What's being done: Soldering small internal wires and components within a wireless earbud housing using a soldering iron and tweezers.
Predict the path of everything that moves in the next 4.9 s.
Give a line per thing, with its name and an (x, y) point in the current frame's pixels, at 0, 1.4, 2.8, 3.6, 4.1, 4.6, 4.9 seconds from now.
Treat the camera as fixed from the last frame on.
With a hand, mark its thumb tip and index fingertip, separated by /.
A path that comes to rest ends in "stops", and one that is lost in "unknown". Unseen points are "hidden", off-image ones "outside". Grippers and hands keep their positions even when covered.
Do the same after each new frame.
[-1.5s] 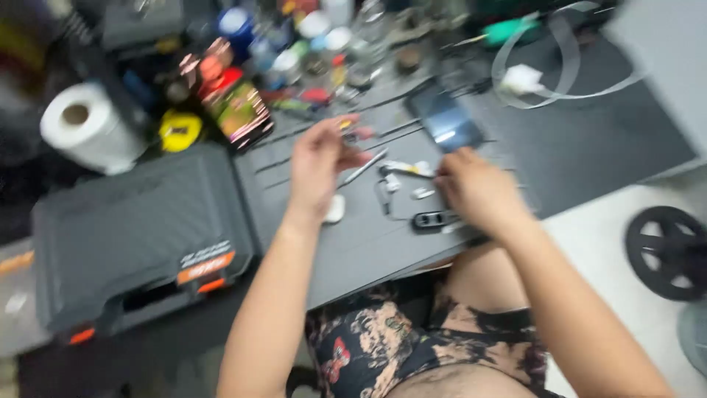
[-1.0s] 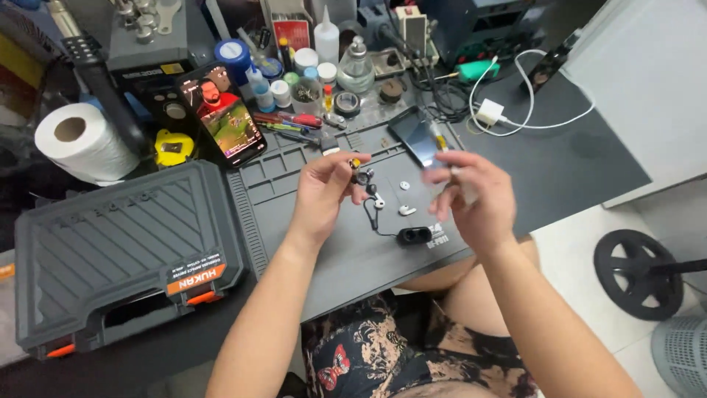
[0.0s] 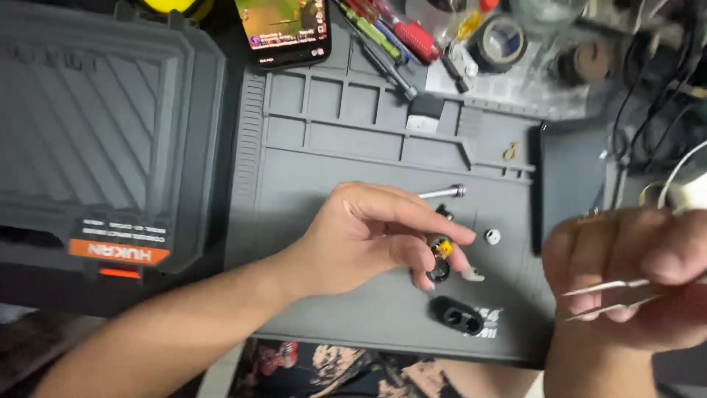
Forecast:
metal tweezers: (663, 290) (599, 275) (590, 292) (604, 281) (586, 272) (603, 249) (674, 238)
opened black earbud with yellow battery: (440, 258) (471, 288) (467, 288) (467, 278) (470, 275) (471, 261) (466, 240)
left hand: (441, 254)/(464, 238) (463, 300)/(485, 260) (454, 303)/(475, 267) (457, 292)/(479, 256) (458, 287)/(476, 251) (458, 282)/(478, 242) (459, 241)/(466, 236)
right hand: (704, 301)/(657, 276) (638, 297)/(583, 267) (623, 320)/(583, 285) (633, 304)/(590, 274) (591, 291)/(558, 265) (617, 258)/(579, 245) (591, 238)/(564, 208)

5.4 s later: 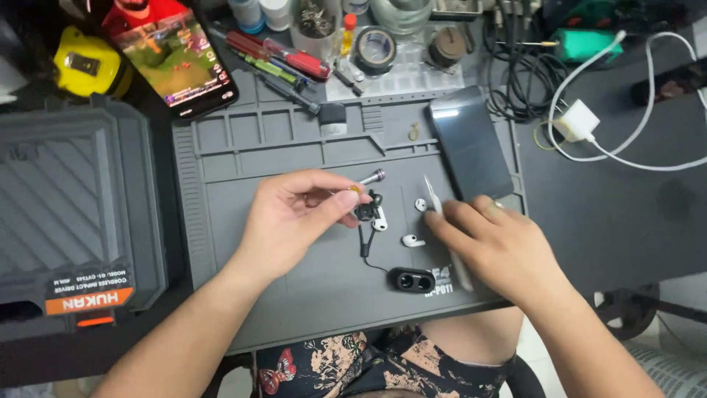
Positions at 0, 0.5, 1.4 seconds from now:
metal tweezers: (447, 232) (446, 210) (446, 210)
opened black earbud with yellow battery: (362, 205) (336, 210) (337, 202)
left hand: (354, 198)/(359, 191) (326, 197)/(337, 196) (326, 191)/(330, 189)
right hand: (463, 226)/(436, 216) outside outside

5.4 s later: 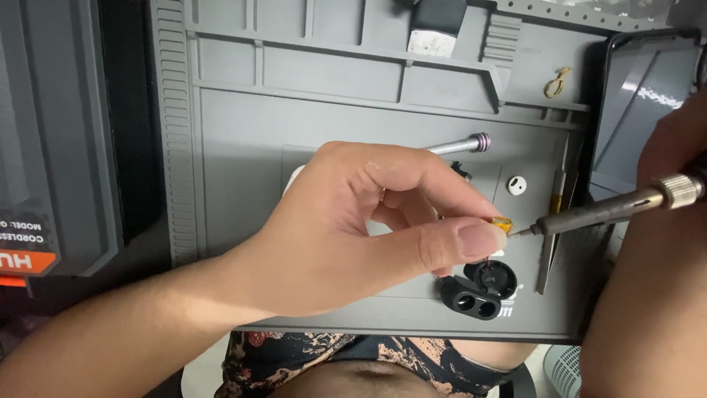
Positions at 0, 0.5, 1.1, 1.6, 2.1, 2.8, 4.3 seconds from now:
opened black earbud with yellow battery: (496, 254) (501, 258) (497, 266) (490, 233) (494, 228) (488, 219) (491, 230)
left hand: (485, 243)/(490, 234) (489, 253)/(492, 239) (487, 254)/(491, 241) (477, 227)/(477, 210) (475, 244)/(461, 209) (472, 232)/(454, 200) (474, 245)/(464, 213)

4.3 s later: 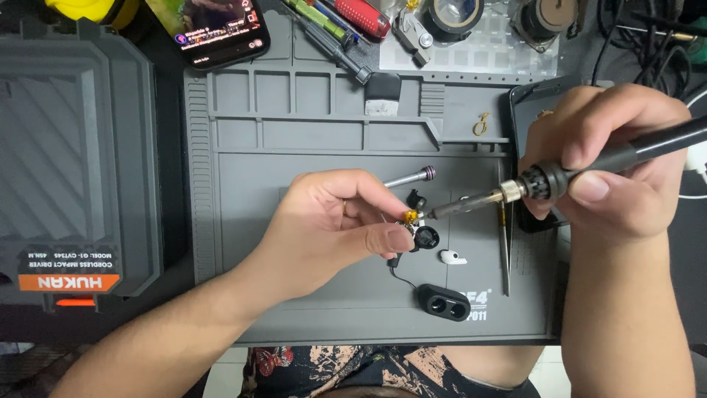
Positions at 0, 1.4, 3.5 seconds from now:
opened black earbud with yellow battery: (419, 229) (395, 209) (388, 206)
black-handled soldering iron: (544, 181) outside outside
left hand: (406, 240)/(401, 220) (382, 207)/(382, 200) (377, 215)/(380, 196)
right hand: (574, 176)/(577, 157) outside unknown

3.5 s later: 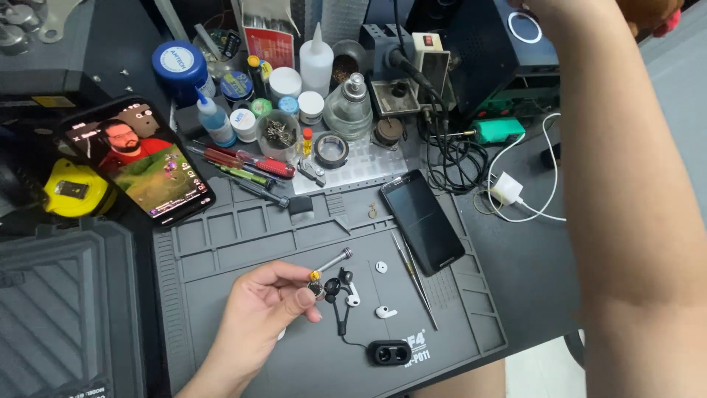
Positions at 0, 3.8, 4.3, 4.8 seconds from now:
brown plush toy with strawberry: (652, 13) (652, 13) (589, 178) (556, 264)
small tan plush figure: hidden (570, 30) (559, 22) (542, 9)

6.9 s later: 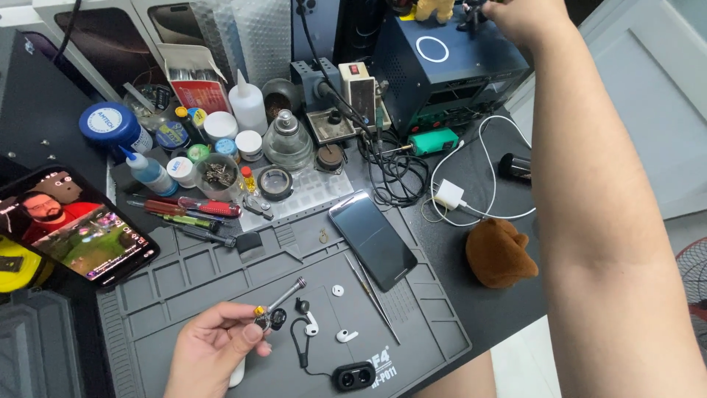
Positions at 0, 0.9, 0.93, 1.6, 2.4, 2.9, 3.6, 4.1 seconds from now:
opened black earbud with yellow battery: (268, 317) (270, 320) (271, 319) (252, 311) (245, 312) (251, 309) (259, 314) (261, 316)
brown plush toy with strawberry: (499, 253) (499, 253) (499, 253) (495, 255) (464, 280) (489, 2) (482, 23) (467, 18)
left hand: (260, 326)/(259, 312) (262, 328)/(262, 313) (262, 328)/(262, 313) (243, 318)/(240, 309) (239, 318)/(235, 307) (243, 317)/(240, 303) (251, 324)/(250, 310) (253, 326)/(252, 313)

